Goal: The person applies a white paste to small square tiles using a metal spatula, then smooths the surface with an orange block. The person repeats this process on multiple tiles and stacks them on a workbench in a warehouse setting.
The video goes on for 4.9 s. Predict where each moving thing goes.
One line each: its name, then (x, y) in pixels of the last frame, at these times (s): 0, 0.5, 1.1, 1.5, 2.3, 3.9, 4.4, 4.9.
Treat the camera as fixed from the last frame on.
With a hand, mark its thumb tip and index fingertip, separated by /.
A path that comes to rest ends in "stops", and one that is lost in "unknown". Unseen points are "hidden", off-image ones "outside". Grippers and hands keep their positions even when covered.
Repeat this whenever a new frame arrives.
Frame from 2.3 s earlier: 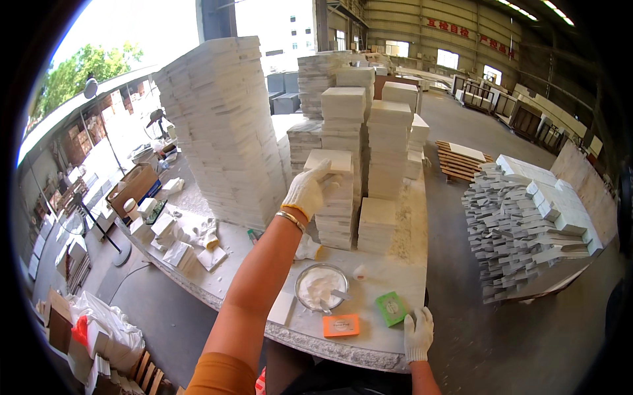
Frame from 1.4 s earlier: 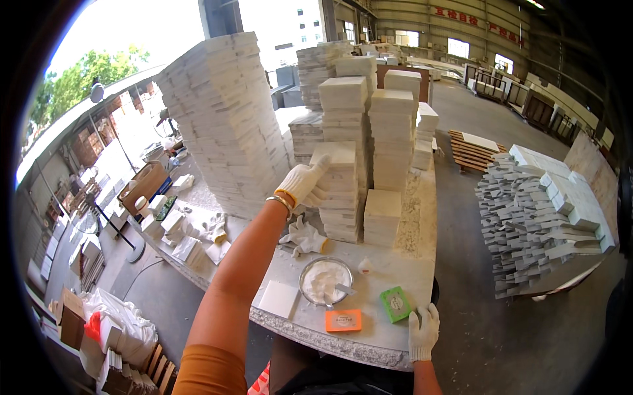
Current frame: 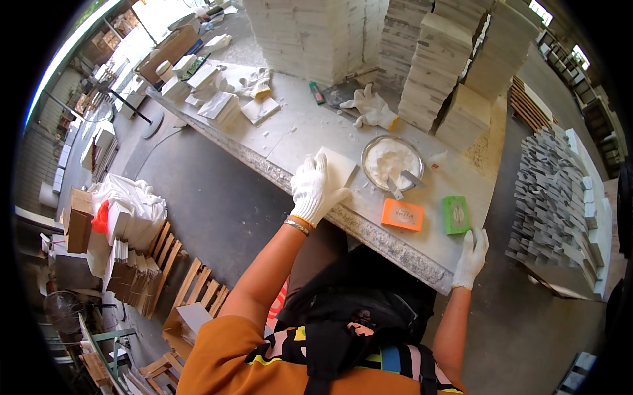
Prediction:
white square tile: (334, 170) (373, 205) (409, 261) (407, 266) (395, 266) (408, 276) (413, 270) (415, 269)
left hand: (345, 191)/(319, 154) (377, 234)/(346, 176) (398, 259)/(400, 248) (397, 264)/(401, 254) (386, 266)/(390, 253) (392, 268)/(402, 262) (385, 236)/(401, 251) (392, 251)/(404, 251)
right hand: (470, 234)/(477, 230) (422, 246)/(419, 224) (437, 257)/(420, 248) (431, 261)/(417, 252) (429, 252)/(427, 246) (439, 272)/(426, 268) (436, 274)/(427, 275) (437, 275)/(428, 273)

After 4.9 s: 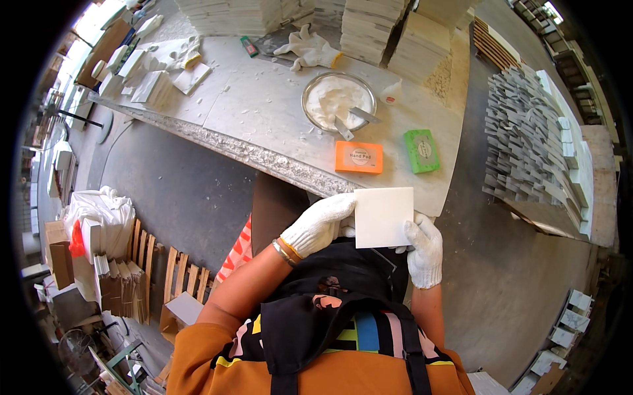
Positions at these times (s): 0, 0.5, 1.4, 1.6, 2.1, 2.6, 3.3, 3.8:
white square tile: (384, 217) (407, 193) (474, 84) (454, 42) (433, 24) (428, 26) stops
left hand: (353, 200)/(367, 198) (357, 213)/(364, 207) (288, 123)/(281, 106) (288, 123)/(282, 107) (290, 123)/(285, 109) stops
right hand: (409, 222)/(400, 219) (433, 206)/(421, 202) (494, 105)/(482, 99) (476, 55)/(465, 56) (451, 31)/(445, 38) (460, 36)/(464, 36) (444, 25)/(446, 22) (422, 33)/(427, 16)

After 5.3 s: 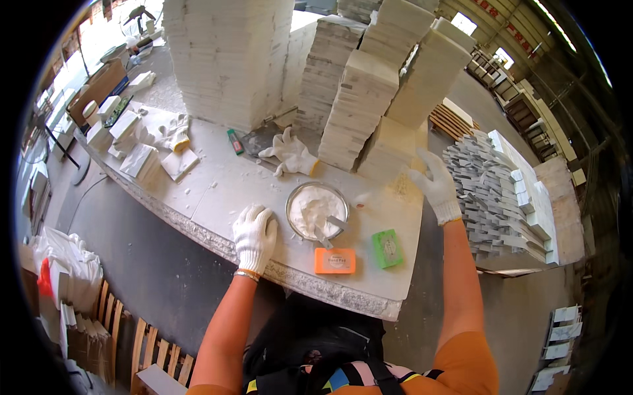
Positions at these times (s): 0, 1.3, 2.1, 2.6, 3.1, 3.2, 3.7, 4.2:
left hand: (273, 222)/(270, 213) (279, 220)/(275, 208) (271, 226)/(260, 208) (276, 224)/(265, 206) (268, 227)/(259, 211) (269, 224)/(262, 208) (218, 208)/(197, 178) (491, 273)/(497, 252)
right hand: (411, 174)/(419, 151) (393, 260)/(400, 246) (381, 276)/(388, 259) (382, 274)/(388, 259) (378, 276)/(384, 261) (379, 276)/(385, 260) (428, 274)/(433, 259) (472, 325)/(468, 323)

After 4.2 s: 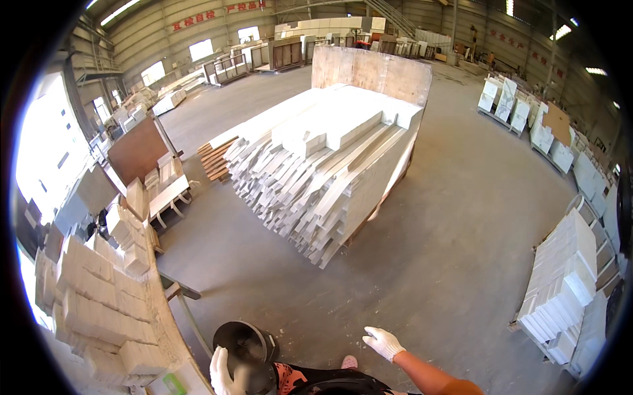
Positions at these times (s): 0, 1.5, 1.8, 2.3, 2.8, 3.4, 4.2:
left hand: (243, 369)/(224, 350) (393, 141)/(392, 127) (391, 124)/(393, 112) (391, 123)/(398, 117) stops
right hand: (363, 339)/(366, 330) (469, 223)/(467, 226) (451, 232)/(451, 234) (450, 215)/(450, 219) (450, 183)/(449, 190) (450, 198)/(449, 203) (449, 199)/(448, 203)

